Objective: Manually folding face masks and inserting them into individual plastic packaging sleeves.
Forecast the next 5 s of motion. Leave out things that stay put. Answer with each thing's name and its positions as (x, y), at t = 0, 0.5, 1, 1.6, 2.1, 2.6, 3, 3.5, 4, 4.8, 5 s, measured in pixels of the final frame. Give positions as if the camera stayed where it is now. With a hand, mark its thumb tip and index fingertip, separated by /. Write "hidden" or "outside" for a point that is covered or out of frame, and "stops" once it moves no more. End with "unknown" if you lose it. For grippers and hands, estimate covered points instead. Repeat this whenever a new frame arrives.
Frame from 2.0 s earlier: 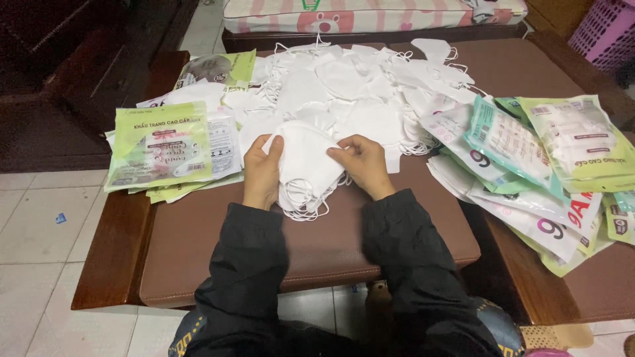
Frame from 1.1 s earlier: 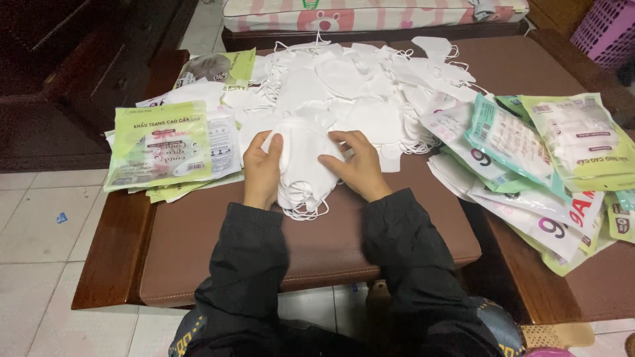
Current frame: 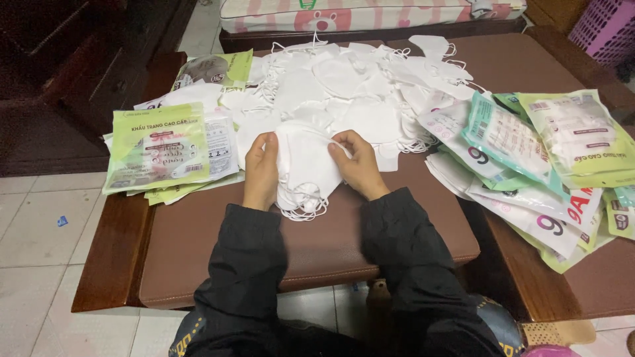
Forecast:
stack of white face masks: (304, 162) (310, 164) (256, 139) (267, 141) (258, 140) (257, 140) (257, 139) (258, 140) (276, 150) (300, 158) (255, 138)
white folded face mask: hidden hidden (308, 160) (314, 161) (342, 112) hidden hidden hidden hidden hidden hidden
white folded face mask: hidden hidden hidden hidden hidden (308, 171) (309, 173) (329, 137) (304, 145) (311, 148) hidden
left hand: (270, 136)/(283, 136) (303, 151)/(290, 123) (224, 132)/(233, 129) (238, 130)/(247, 128) (236, 130)/(244, 129) (244, 138)/(225, 131) (242, 141)/(240, 127) (249, 139)/(246, 129) (260, 135)/(263, 133) (299, 144)/(296, 143) (230, 131)/(232, 128)
right hand: (331, 144)/(331, 142) (334, 140)/(337, 137) (314, 167)/(322, 140) (321, 162)/(328, 146) (370, 124)/(370, 120) (317, 163)/(328, 135) (319, 160)/(324, 148) (360, 123)/(360, 115) (333, 141)/(336, 133) (339, 135)/(341, 130) (336, 134)/(342, 123)

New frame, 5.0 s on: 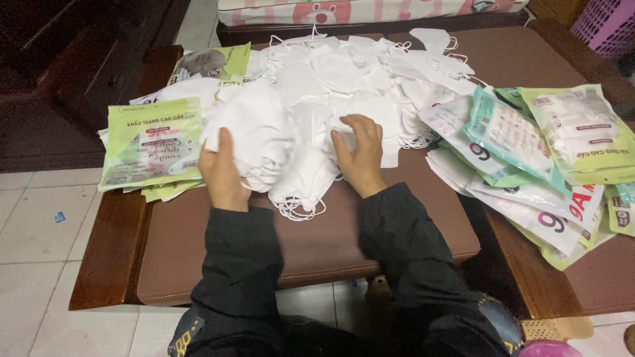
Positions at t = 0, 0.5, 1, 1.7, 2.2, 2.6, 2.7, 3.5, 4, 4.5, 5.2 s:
stack of white face masks: (252, 134) (255, 134) (258, 140) (254, 136) (251, 134) (251, 132) (251, 132) (259, 137) (284, 156) (286, 159) (298, 162)
white folded face mask: (308, 176) (307, 174) (320, 145) hidden hidden hidden hidden hidden hidden hidden hidden
white folded face mask: hidden hidden hidden (304, 177) (311, 165) (320, 138) (327, 128) (343, 128) (298, 143) hidden hidden
left hand: (226, 127)/(228, 124) (234, 135)/(235, 125) (243, 131)/(244, 125) (229, 129)/(227, 126) (225, 128)/(222, 124) (228, 128)/(222, 122) (229, 127)/(222, 121) (241, 131)/(235, 125) (263, 143)/(243, 125) (240, 132)/(265, 146) (310, 177)/(294, 144)
right hand: (335, 130)/(341, 118) (312, 168)/(317, 147) (342, 128)/(344, 124) (311, 174)/(314, 151) (332, 151)/(337, 151) (350, 131)/(356, 135) (355, 125)/(359, 130) (374, 121)/(370, 115) (345, 153)/(325, 125) (317, 161)/(314, 151) (302, 184)/(309, 171)

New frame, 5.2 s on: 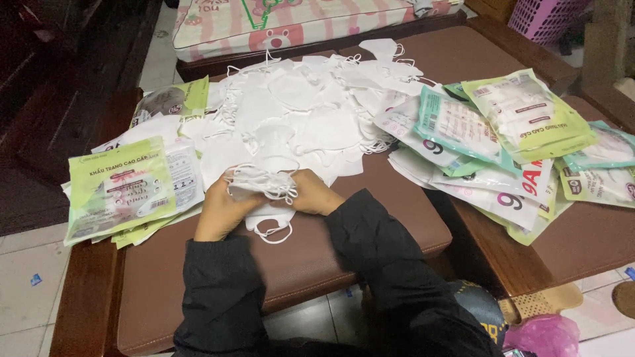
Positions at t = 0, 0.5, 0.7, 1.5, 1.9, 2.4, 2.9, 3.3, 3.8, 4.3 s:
stack of white face masks: (261, 183) (264, 187) (262, 188) (265, 188) (255, 180) (254, 187) (246, 180) stops
left hand: (274, 197)/(254, 168) (275, 200)/(261, 178) (270, 193)/(261, 176) (271, 197)/(264, 179) (259, 171)/(233, 164) (261, 177)/(230, 164) (229, 163)/(216, 154) (226, 164)/(221, 151) stops
right hand: (268, 204)/(274, 191) (268, 205)/(267, 185) (271, 203)/(268, 187) (275, 204)/(273, 191) (271, 189)/(271, 166) (271, 192)/(272, 178) (284, 167)/(270, 168) (282, 172)/(272, 167) (280, 175)/(274, 167) (276, 176)/(277, 143)

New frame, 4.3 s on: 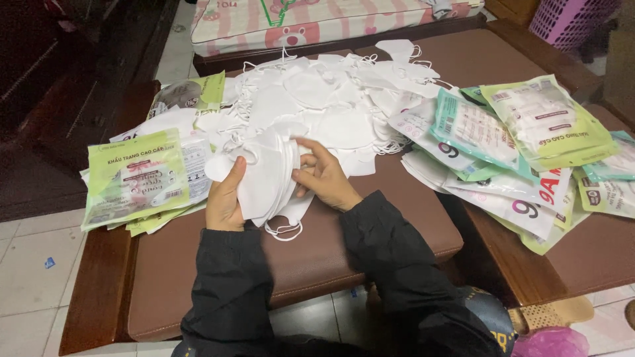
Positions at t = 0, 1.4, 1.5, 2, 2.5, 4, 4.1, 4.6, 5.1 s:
stack of white face masks: (261, 176) (261, 174) (261, 175) (260, 175) (260, 175) (262, 176) (264, 177) (271, 175) (285, 163)
left hand: (242, 158)/(242, 144) (243, 159)/(242, 145) (245, 157)/(242, 142) (244, 156)/(241, 142) (245, 161)/(243, 148) (250, 157)/(244, 144) (251, 158)/(244, 146) (275, 171)/(245, 142) (261, 169)/(236, 153)
right hand: (291, 173)/(293, 139) (293, 169)/(295, 134) (292, 170)/(289, 146) (289, 177)/(290, 141) (290, 172)/(284, 158) (290, 173)/(289, 149) (288, 173)/(291, 144) (288, 182)/(289, 158) (296, 170)/(297, 149)

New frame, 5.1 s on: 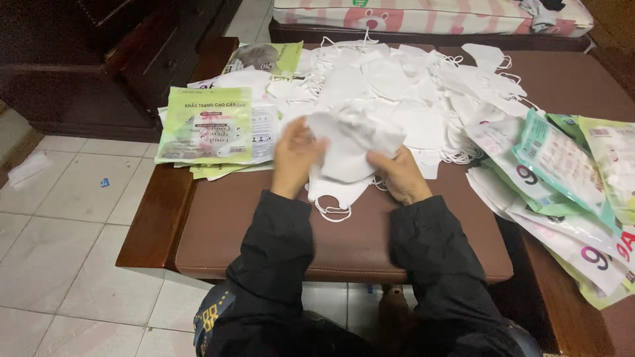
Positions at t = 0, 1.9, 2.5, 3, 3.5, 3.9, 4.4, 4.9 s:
stack of white face masks: (351, 145) (383, 110) (409, 134) (400, 137) (406, 133) (402, 135) (421, 140) (407, 130)
light green plastic mask pouch: (206, 126) hidden hidden (348, 196) (343, 187) (335, 183) (330, 188) (331, 188)
right hand: (362, 154)/(367, 134) (377, 126)/(389, 110) (401, 141)/(417, 129) (395, 144)/(409, 132) (401, 145)/(416, 133) (396, 143)/(408, 133) (425, 145)/(434, 142) (415, 141)/(420, 136)

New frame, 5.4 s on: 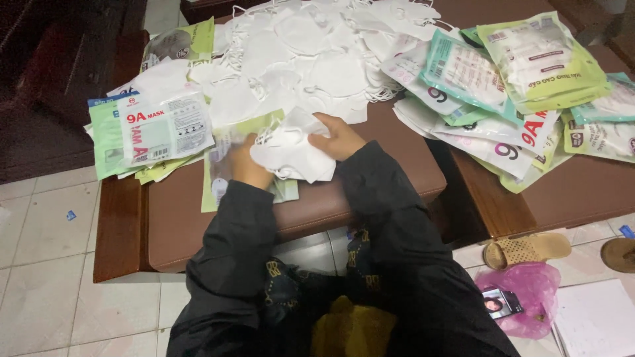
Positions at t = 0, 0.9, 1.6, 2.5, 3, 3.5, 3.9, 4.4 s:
stack of white face masks: (295, 149) (296, 182) (270, 147) (286, 184) (285, 182) (307, 154) (335, 144) (486, 52)
light green plastic mask pouch: (246, 161) (254, 149) (284, 149) (287, 169) (280, 167) (304, 139) (336, 134) (497, 61)
left hand: (274, 153)/(268, 147) (285, 151)/(284, 140) (327, 180)/(327, 165) (260, 148)/(261, 153) (252, 137)/(249, 133) (289, 176)/(280, 161) (258, 151)/(258, 149) (263, 152)/(263, 151)
right hand: (307, 135)/(299, 121) (289, 158)/(291, 146) (285, 154)/(286, 149) (312, 115)/(316, 105) (292, 137)/(296, 125) (328, 103)/(333, 95) (362, 100)/(366, 96) (474, 78)/(459, 77)

